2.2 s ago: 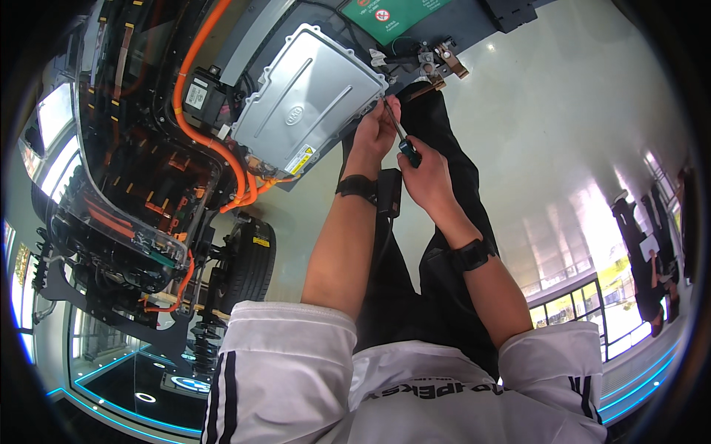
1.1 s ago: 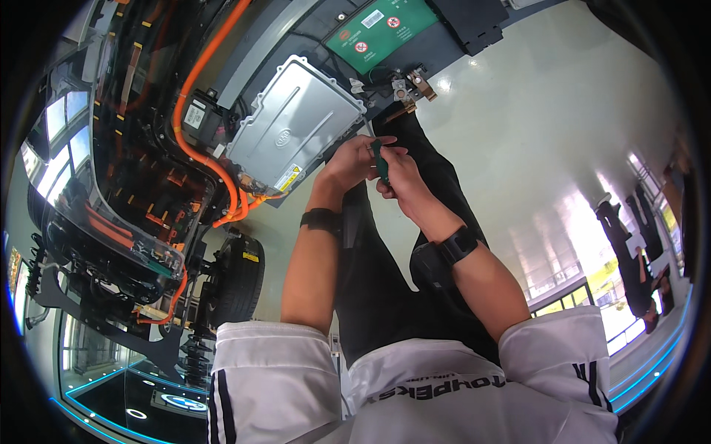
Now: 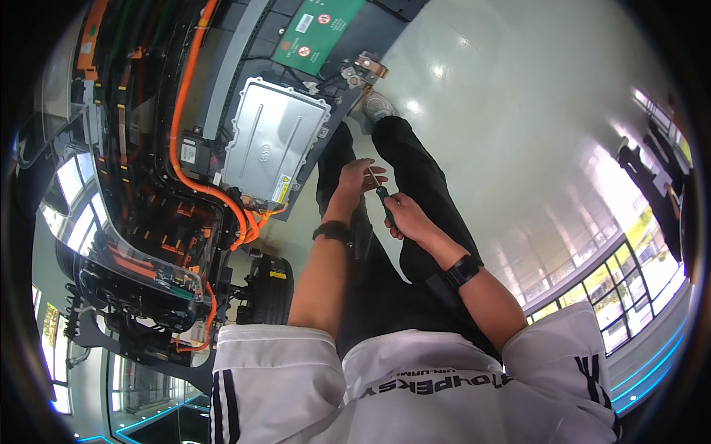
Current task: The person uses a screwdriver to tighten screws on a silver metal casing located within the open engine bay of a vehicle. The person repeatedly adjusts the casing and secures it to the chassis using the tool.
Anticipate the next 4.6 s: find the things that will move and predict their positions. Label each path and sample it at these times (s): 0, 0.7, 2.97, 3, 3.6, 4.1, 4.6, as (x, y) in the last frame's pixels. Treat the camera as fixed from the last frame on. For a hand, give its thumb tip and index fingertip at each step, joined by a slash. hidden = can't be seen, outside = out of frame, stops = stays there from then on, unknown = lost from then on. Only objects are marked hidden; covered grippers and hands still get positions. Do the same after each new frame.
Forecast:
green-handled screwdriver: (383, 195) (432, 172) (563, 377) (554, 379) (400, 222) (362, 166) (354, 156)
left hand: (367, 159)/(374, 162) (414, 131)/(410, 143) (591, 397)/(599, 377) (578, 399)/(588, 378) (340, 187)/(347, 175) (332, 130)/(342, 125) (328, 123)/(335, 121)
right hand: (385, 197)/(384, 207) (446, 181)/(440, 184) (558, 384)/(550, 369) (550, 387)/(541, 372) (414, 245)/(421, 236) (363, 174)/(370, 178) (352, 160)/(360, 170)

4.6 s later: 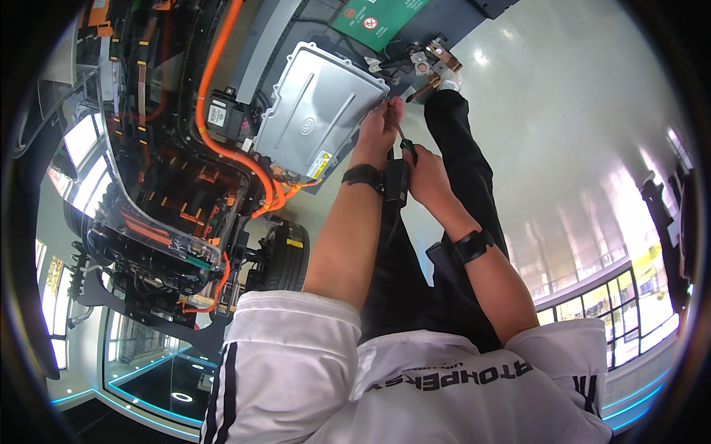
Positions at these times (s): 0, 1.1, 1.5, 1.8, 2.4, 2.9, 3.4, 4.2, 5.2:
green-handled screwdriver: (404, 142) (402, 138) (400, 137) (401, 131) (408, 123) (408, 129) (412, 123) (407, 125) (402, 129)
left hand: (379, 101)/(387, 99) (377, 99)/(387, 97) (385, 102)/(400, 105) (394, 99)/(411, 102) (393, 100)/(410, 103) (393, 100)/(410, 104) (395, 97)/(410, 102) (395, 104)/(410, 106) (394, 110)/(409, 109)
right hand: (405, 149)/(410, 159) (401, 143)/(400, 163) (394, 130)/(397, 141) (389, 141)/(397, 139) (403, 143)/(425, 140) (400, 141)/(423, 143) (404, 143)/(428, 135) (401, 148)/(428, 141) (400, 151)/(424, 141)

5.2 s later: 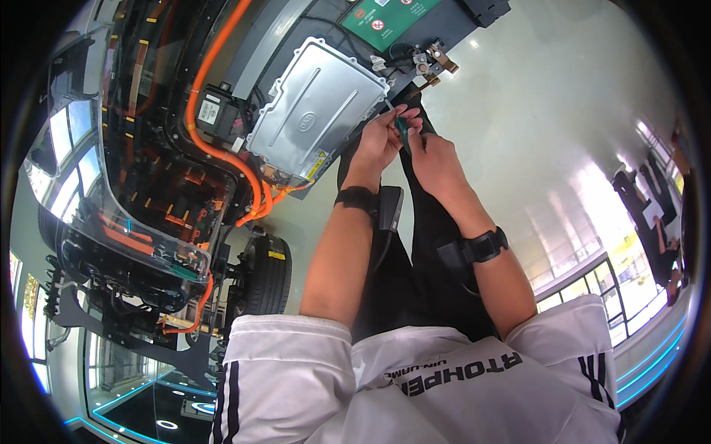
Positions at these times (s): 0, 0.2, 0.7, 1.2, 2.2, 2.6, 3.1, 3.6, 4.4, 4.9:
right hand: (404, 143)/(424, 135) (401, 144)/(420, 137) (400, 143)/(416, 137) (402, 139)/(420, 136) (401, 139)/(419, 132) (399, 141)/(419, 134) (399, 138)/(416, 142) (397, 136)/(412, 146) (392, 130)/(406, 124) (390, 125)/(400, 135)

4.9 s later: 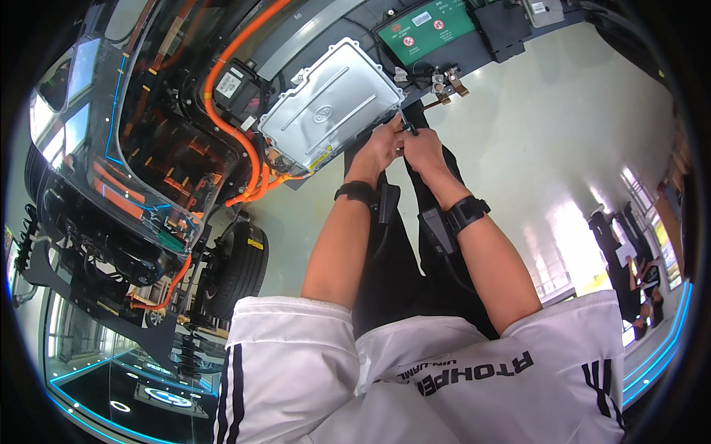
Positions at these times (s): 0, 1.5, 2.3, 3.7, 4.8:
green-handled screwdriver: (408, 127) (415, 154) (433, 207) (447, 206) (412, 165)
left hand: (397, 117)/(408, 127) (222, 217)/(227, 217) (328, 172)/(337, 175) (333, 192)/(344, 187) (374, 136)/(384, 135)
right hand: (400, 132)/(406, 142) (412, 162)/(418, 163) (445, 224)/(438, 193) (469, 226)/(455, 194) (419, 177)/(420, 163)

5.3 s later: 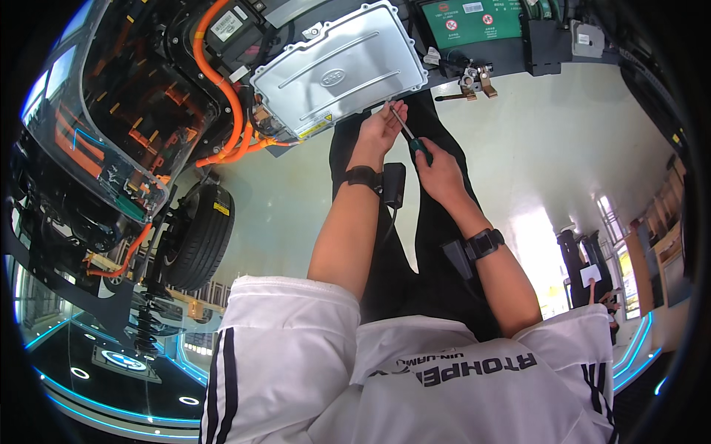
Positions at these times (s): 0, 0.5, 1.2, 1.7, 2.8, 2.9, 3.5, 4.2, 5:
left hand: (385, 101)/(394, 101) (385, 100)/(394, 100) (401, 118)/(410, 129) (401, 120)/(411, 128) (403, 123)/(419, 127) (404, 125)/(418, 129) (398, 120)/(414, 128) (400, 124)/(417, 127) (403, 125)/(415, 126)
right hand: (419, 151)/(422, 140) (413, 146)/(417, 139) (403, 135)/(394, 141) (402, 137)/(396, 149) (411, 138)/(405, 152) (412, 139)/(406, 153) (409, 144)/(404, 154) (418, 139)/(403, 156) (412, 143)/(405, 161)

